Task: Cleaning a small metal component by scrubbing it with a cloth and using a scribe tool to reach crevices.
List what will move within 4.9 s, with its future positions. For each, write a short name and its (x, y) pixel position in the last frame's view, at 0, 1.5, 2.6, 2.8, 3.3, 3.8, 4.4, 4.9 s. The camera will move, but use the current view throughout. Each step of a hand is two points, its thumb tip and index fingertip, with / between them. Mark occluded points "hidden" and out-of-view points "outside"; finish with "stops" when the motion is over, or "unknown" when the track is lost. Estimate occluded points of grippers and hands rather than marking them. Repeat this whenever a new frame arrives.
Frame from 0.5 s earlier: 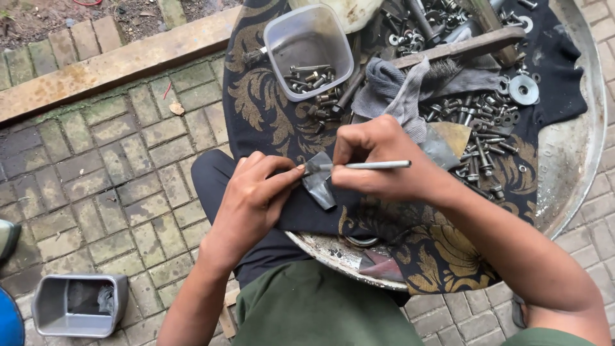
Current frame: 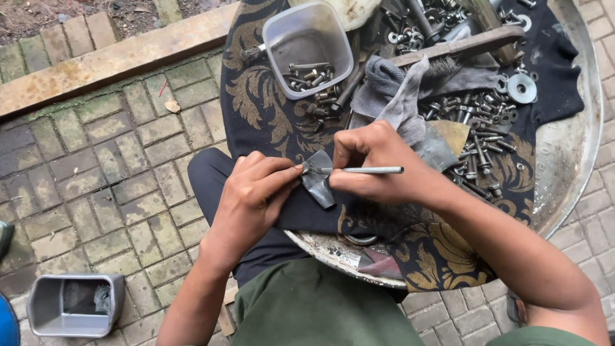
small brush with thin silver handle: (356, 170) (363, 176) (368, 177) (364, 181) (364, 183) (366, 181) (363, 182) (368, 188)
left hand: (296, 177)/(304, 172) (301, 179)/(309, 179) (297, 186)/(308, 186) (296, 185)/(307, 185) (296, 187)/(307, 187) (297, 180)/(303, 179) (301, 177)/(304, 172) (297, 173)/(301, 169)
right hand: (326, 173)/(348, 176) (334, 176)/(352, 179) (336, 185)/(356, 186) (334, 190)/(356, 190) (333, 188)/(351, 192) (335, 187)/(355, 190) (332, 181)/(355, 185) (337, 188)/(358, 192)

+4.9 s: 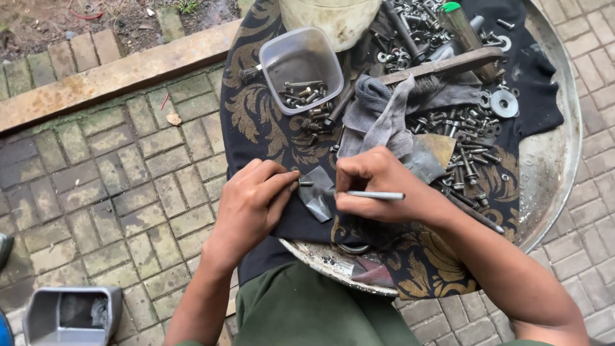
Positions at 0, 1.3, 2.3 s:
small brush with thin silver handle: (362, 194) (383, 199) hidden
small metal bolt: (304, 184) (308, 182) (347, 188)
light gray cloth rag: (385, 121) (385, 121) (372, 172)
left hand: (294, 181)/(297, 177) (297, 188)/(303, 171) (347, 197)/(349, 178)
right hand: (331, 195)/(351, 198) (399, 150)/(407, 125) (377, 187)/(378, 200)

